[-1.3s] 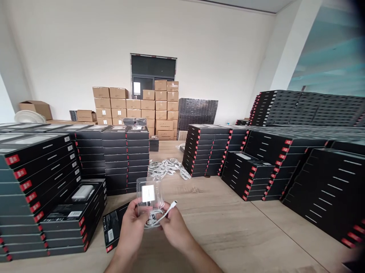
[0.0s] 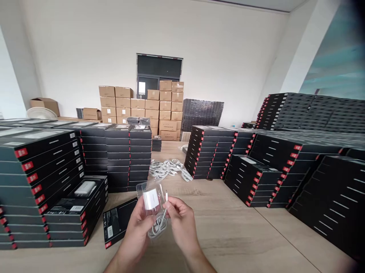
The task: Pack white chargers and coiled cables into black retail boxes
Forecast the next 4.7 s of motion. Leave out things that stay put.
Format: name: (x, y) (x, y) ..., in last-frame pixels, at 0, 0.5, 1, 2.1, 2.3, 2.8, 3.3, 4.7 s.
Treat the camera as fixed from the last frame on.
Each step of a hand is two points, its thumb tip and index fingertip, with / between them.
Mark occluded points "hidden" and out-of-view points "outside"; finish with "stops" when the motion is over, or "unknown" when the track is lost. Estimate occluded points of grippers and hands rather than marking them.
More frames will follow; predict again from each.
black retail box: (118, 221) (118, 221) (118, 221) (118, 221) (118, 221) (118, 221) (135, 212) (129, 215)
clear tray with white charger: (152, 208) (154, 212) (149, 211) (148, 211) (147, 210) (152, 218) (176, 195) (162, 198)
coiled white cable: (158, 224) (157, 230) (152, 230) (150, 229) (149, 227) (151, 235) (167, 197) (148, 203)
left hand: (158, 214)/(156, 192) (159, 218)/(159, 196) (152, 214)/(153, 196) (145, 216)/(150, 195) (144, 218)/(150, 195) (147, 223)/(152, 202) (140, 220)/(135, 196) (131, 194)/(131, 194)
right hand: (165, 202)/(162, 200) (166, 205)/(159, 196) (161, 213)/(155, 196) (170, 204)/(167, 187) (166, 215)/(162, 198) (159, 224)/(157, 205) (190, 193)/(189, 190) (180, 205)/(185, 183)

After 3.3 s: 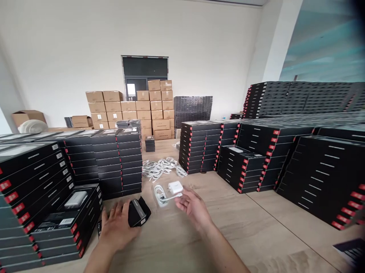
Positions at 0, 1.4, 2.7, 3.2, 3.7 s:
black retail box: (130, 215) (121, 218) (149, 245) (152, 228) (149, 226)
clear tray with white charger: (169, 192) (152, 198) (165, 228) (153, 228) (150, 222)
coiled white cable: (160, 196) (138, 204) hidden hidden hidden
left hand: (136, 223)/(130, 199) (122, 198)/(123, 197) (145, 207)/(154, 210) (148, 212)/(143, 191) (137, 208)/(136, 208)
right hand: (182, 188)/(181, 185) (169, 201)/(174, 179) (166, 246)/(158, 201) (172, 198)/(164, 193) (165, 209)/(165, 206)

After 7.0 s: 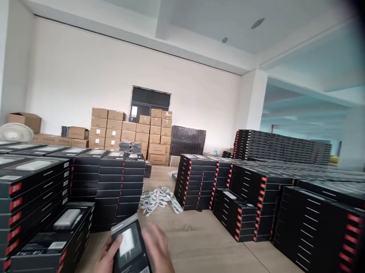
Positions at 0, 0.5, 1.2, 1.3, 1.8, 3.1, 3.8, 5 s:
black retail box: hidden (130, 247) (139, 267) (133, 259) (127, 256) (103, 266) stops
clear tray with white charger: hidden hidden hidden hidden (162, 239) outside stops
coiled white cable: hidden hidden hidden hidden hidden (159, 206) (155, 252) (155, 255)
right hand: (132, 264)/(135, 237) outside/(136, 245) (162, 263)/(154, 241) (162, 257)/(157, 237) (175, 231)/(177, 234) (157, 200)/(157, 199) (160, 244)/(155, 243) (164, 245)/(160, 233)

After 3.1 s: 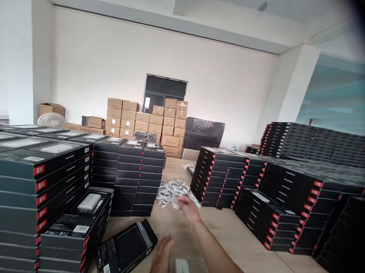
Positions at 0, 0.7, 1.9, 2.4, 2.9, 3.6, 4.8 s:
coiled white cable: (177, 200) (179, 254) (180, 259) (174, 250) outside (181, 268) (212, 270)
left hand: (182, 267)/(175, 240) (179, 257)/outside (175, 250)/(172, 271) (169, 242)/(171, 255) outside (185, 272)/outside outside
right hand: (175, 194)/(175, 193) (187, 247)/(179, 244) (191, 249)/(185, 234) (214, 244)/(208, 245) (198, 266)/(191, 268) (191, 250)/(186, 260) (215, 231)/(207, 240)

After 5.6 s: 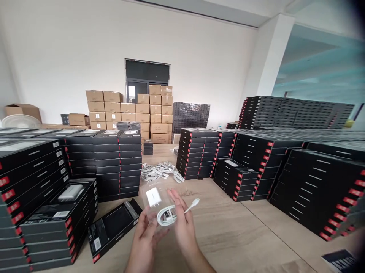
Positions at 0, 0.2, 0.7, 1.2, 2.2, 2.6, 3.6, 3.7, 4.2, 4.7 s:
clear tray with white charger: (159, 206) (156, 205) (149, 204) (149, 207) (138, 211) (144, 214) (146, 215) (147, 216) (148, 220) (147, 223)
coiled white cable: (167, 216) (166, 216) (157, 218) (157, 221) (146, 224) (152, 228) (151, 230) (152, 232) (153, 238) (151, 243)
left hand: (154, 214)/(150, 206) (152, 214)/(147, 208) (149, 211)/(145, 207) (154, 214)/(152, 205) (140, 211)/(135, 191) (147, 215)/(139, 192) (150, 217)/(143, 191) (151, 220)/(147, 194) (153, 222)/(152, 202) (154, 224)/(152, 202)
right hand: (177, 198)/(169, 191) (174, 202)/(168, 190) (160, 213)/(163, 190) (161, 215)/(157, 200) (158, 207)/(156, 203) (160, 204)/(161, 195) (159, 204)/(159, 199) (158, 205)/(156, 197) (161, 211)/(153, 203) (159, 216)/(150, 212)

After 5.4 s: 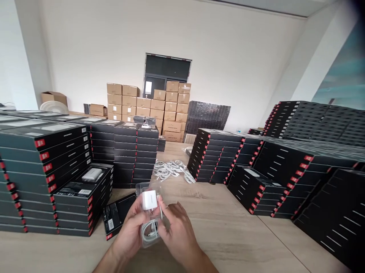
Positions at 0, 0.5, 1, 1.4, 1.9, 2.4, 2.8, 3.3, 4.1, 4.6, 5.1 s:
black retail box: (119, 214) (119, 214) (119, 214) (119, 214) (119, 214) (119, 214) (119, 214) (119, 214) (119, 214) (128, 213) (141, 220)
clear tray with white charger: (150, 213) (148, 212) (151, 213) (152, 213) (158, 229) (157, 228) (156, 230) (157, 227) (159, 233) (171, 221) (173, 191)
coiled white cable: (151, 231) (151, 228) (155, 230) (154, 229) (156, 248) (156, 247) (156, 250) (158, 246) (157, 253) (169, 235) (160, 193)
left hand: (153, 216)/(152, 191) (149, 218)/(149, 190) (153, 219)/(151, 191) (148, 218)/(151, 189) (154, 226)/(160, 202) (157, 226)/(163, 204) (156, 233)/(163, 203) (157, 230)/(162, 201) (158, 229)/(168, 207) (140, 220)/(145, 199) (149, 226)/(155, 193)
right hand: (163, 221)/(156, 195) (160, 219)/(158, 196) (164, 212)/(158, 194) (173, 204)/(169, 191) (174, 206)/(171, 192) (171, 208)/(170, 191) (167, 214)/(170, 192) (169, 208)/(170, 191) (174, 204)/(170, 192) (187, 199)/(184, 193) (190, 196)/(191, 186)

